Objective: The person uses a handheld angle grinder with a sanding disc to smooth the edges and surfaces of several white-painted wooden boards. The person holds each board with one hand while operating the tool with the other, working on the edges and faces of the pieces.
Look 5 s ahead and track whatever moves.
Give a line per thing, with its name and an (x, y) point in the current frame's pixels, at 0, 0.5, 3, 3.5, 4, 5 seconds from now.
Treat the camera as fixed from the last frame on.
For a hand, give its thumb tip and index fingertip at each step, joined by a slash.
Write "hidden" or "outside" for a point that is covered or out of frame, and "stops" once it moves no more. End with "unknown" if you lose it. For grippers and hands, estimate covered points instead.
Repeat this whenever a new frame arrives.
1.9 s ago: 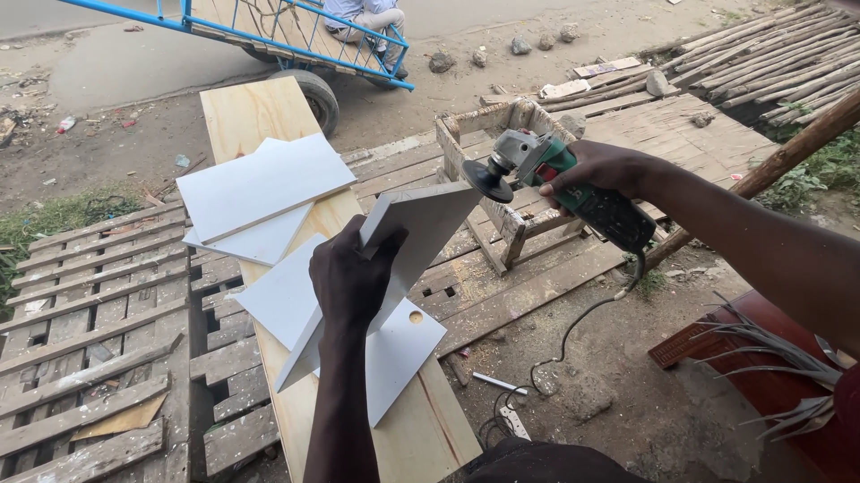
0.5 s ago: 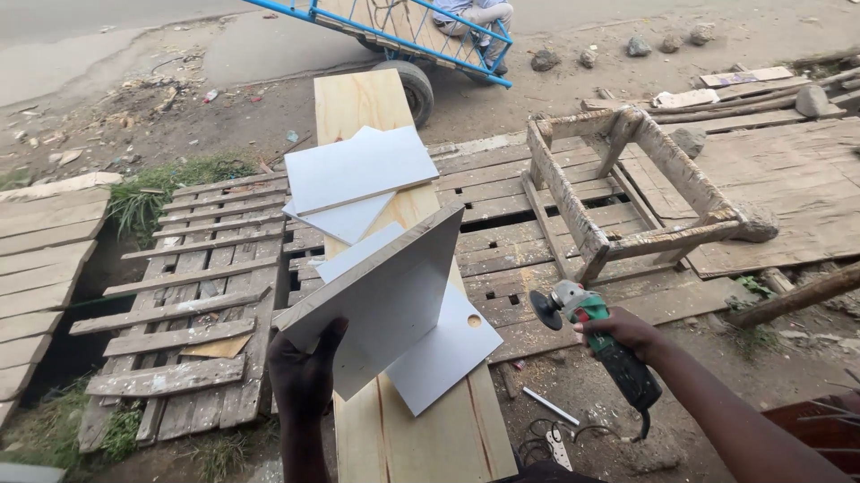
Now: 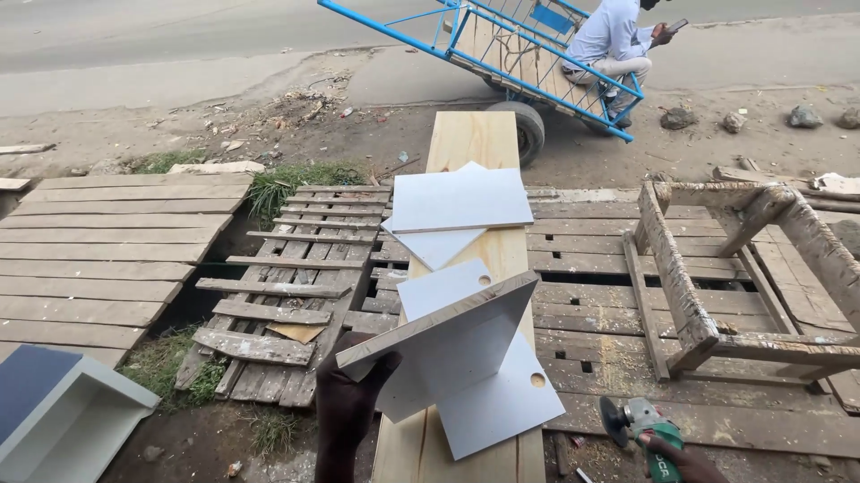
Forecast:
green angle grinder with sanding disc: (654, 443) (674, 471) hidden hidden (638, 408) outside
white board with small screw holes: (445, 343) (494, 383) (462, 196) (458, 213) stops
white board with two round hinge holes: (484, 382) (484, 382) (484, 382) (464, 284) (466, 316) (479, 341)
left hand: (398, 355)/(384, 347) (432, 449)/(408, 416) (418, 217)/(401, 233) (471, 362)/(437, 335) (548, 422)/(507, 373) (528, 448)/(528, 404)
right hand: (642, 435)/(643, 461) (655, 475)/(660, 477) unknown

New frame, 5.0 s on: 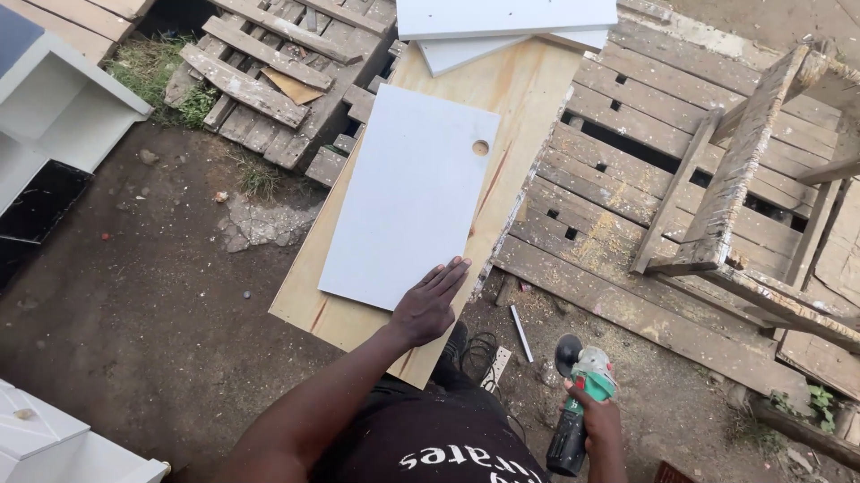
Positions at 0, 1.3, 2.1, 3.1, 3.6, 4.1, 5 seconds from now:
green angle grinder with sanding disc: (586, 396) (561, 391) (569, 411) (585, 309) (552, 296) (553, 325) (602, 339)
white board with two round hinge holes: (408, 201) (402, 199) (398, 206) (450, 217) (447, 212) (450, 248) (349, 207)
left hand: (449, 305)/(468, 268) (443, 287)/(407, 241) (377, 273)/(311, 254) (423, 343)/(395, 312) (416, 323)/(395, 312) (446, 315)/(428, 313) (258, 327)/(255, 313)
right hand: (565, 385)/(573, 387) (536, 386)/(545, 390) (545, 404)/(554, 404) (580, 295)/(565, 289) (547, 284)/(538, 278) (549, 314)/(541, 306) (596, 327)/(599, 327)

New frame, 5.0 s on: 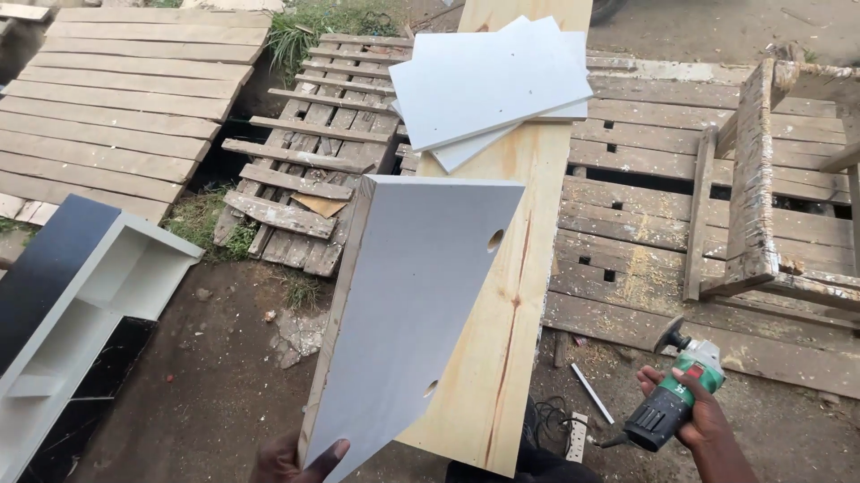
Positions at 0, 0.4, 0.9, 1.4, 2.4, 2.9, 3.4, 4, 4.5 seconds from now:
green angle grinder with sanding disc: (683, 385) (655, 373) (640, 384) (640, 378) (657, 450) (651, 421) (616, 400) (646, 456) (615, 463)
white board with two round hinge holes: (403, 306) (420, 320) (416, 316) (413, 313) (433, 283) (435, 356) (445, 429) (395, 371) (380, 411)
left hand: (346, 441)/(340, 427) (362, 427)/(353, 399) unknown
right hand: (672, 373)/(674, 373) (645, 365)/(645, 361) (629, 373)/(623, 370) (629, 366)/(626, 365) (651, 431)/(647, 430) (642, 404)/(636, 402) (601, 388)/(600, 388) (624, 452)/(624, 432) (599, 446)/(598, 442)

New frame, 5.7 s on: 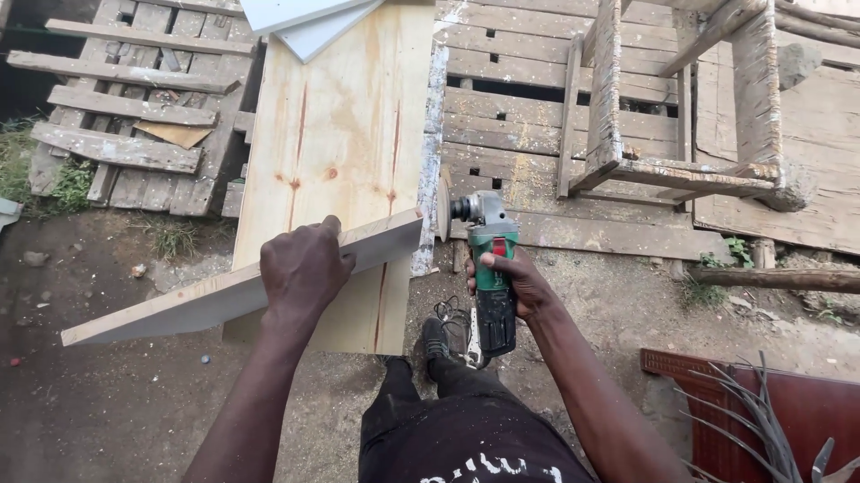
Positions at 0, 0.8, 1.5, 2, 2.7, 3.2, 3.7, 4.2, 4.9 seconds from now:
green angle grinder with sanding disc: (493, 264) (489, 264) (515, 258) (485, 274) (489, 263) (483, 268) (478, 289) (499, 283) (507, 277)
white board with two round hinge holes: (253, 286) (264, 284) (302, 263) (298, 255) (297, 249) (299, 240) (306, 249) (312, 247) (315, 264)
left hand: (346, 259)/(332, 238) (354, 255)/(336, 240) (381, 241)/(359, 228) (377, 236)/(353, 217) (377, 233)/(350, 209) (375, 225)/(350, 198) (378, 237)/(353, 212) (396, 245)/(378, 226) (403, 260)/(381, 250)
right hand: (481, 257)/(474, 255) (471, 263)/(471, 260) (496, 260)/(496, 256) (467, 268)/(469, 269) (471, 258)/(473, 257) (464, 262)/(467, 260) (463, 281)/(464, 284) (485, 277)/(483, 278) (493, 282)/(492, 279)

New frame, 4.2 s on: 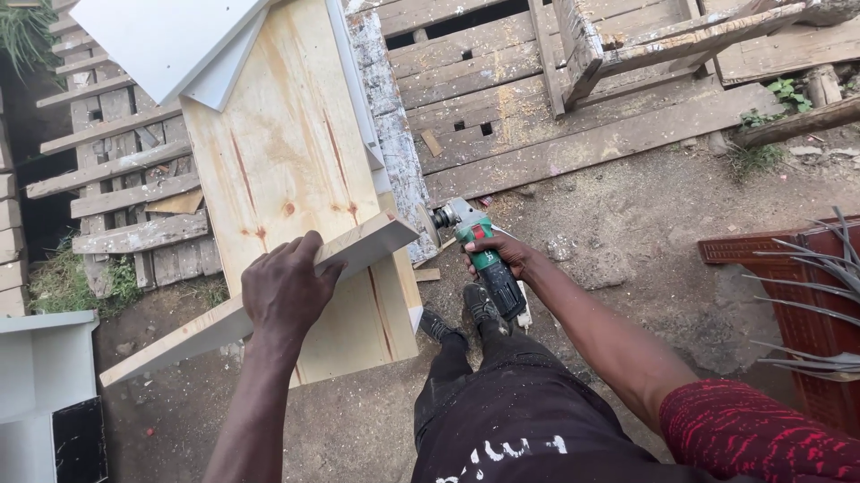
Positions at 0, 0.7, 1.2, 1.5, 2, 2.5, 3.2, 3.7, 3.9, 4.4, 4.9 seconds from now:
green angle grinder with sanding disc: (482, 251) (479, 247) (488, 246) (481, 249) (475, 246) (484, 241) (478, 253) (473, 250) (471, 249) (462, 255) (478, 255)
left hand: (343, 265)/(317, 254) (356, 276)/(328, 277) (355, 273)/(329, 270) (349, 268)/(330, 277) (354, 266)/(325, 264) (352, 264)/(326, 258) (349, 269)/(324, 266) (355, 271)/(326, 269) (357, 270)/(325, 269) (353, 271)/(324, 271) (350, 265)/(321, 262)
right hand: (465, 250)/(465, 250) (465, 258)/(465, 254) (471, 265)/(470, 254) (463, 255)/(461, 244) (456, 253)/(459, 249) (463, 257)/(466, 246) (462, 263)/(466, 256) (458, 255)/(463, 252) (456, 256)/(460, 252) (448, 256)/(449, 253) (461, 259)/(463, 256)

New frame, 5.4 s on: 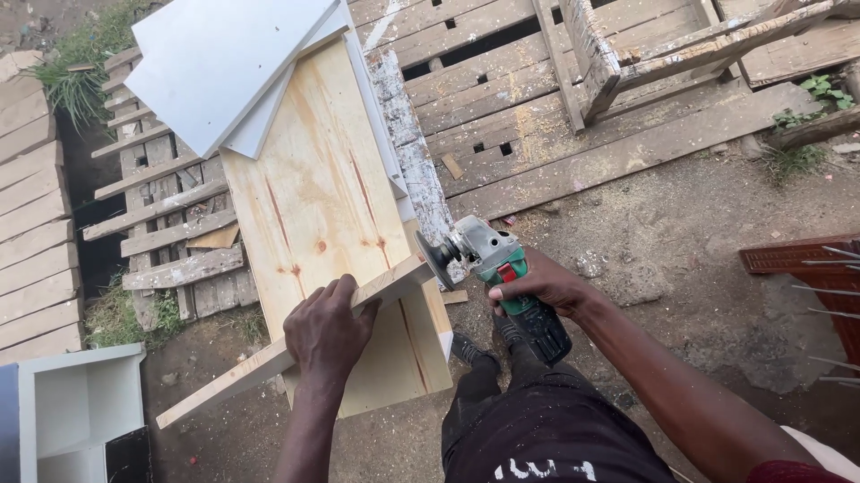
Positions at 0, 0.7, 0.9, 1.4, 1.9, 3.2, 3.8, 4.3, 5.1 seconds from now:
green angle grinder with sanding disc: (509, 282) (509, 280) (514, 279) (511, 282) (511, 293) (462, 264) (477, 298) (497, 317) (513, 261)
white board with two round hinge holes: (296, 342) (296, 340) (297, 341) (300, 342) (303, 339) (301, 311) (305, 307) (307, 316) (321, 374)
left hand: (380, 303)/(352, 300) (376, 303)/(352, 296) (376, 303)/(352, 297) (376, 304)/(353, 297) (372, 305)/(350, 296) (357, 275)/(330, 244) (356, 276)/(328, 249) (360, 283)/(331, 258) (394, 339)/(371, 342)
right hand: (490, 300)/(491, 286) (489, 298)/(492, 286) (494, 292)/(497, 280) (491, 296)/(492, 283) (489, 304)/(492, 296) (435, 274)/(444, 261) (455, 296)/(461, 290) (480, 312)/(482, 310) (499, 273)/(501, 269)

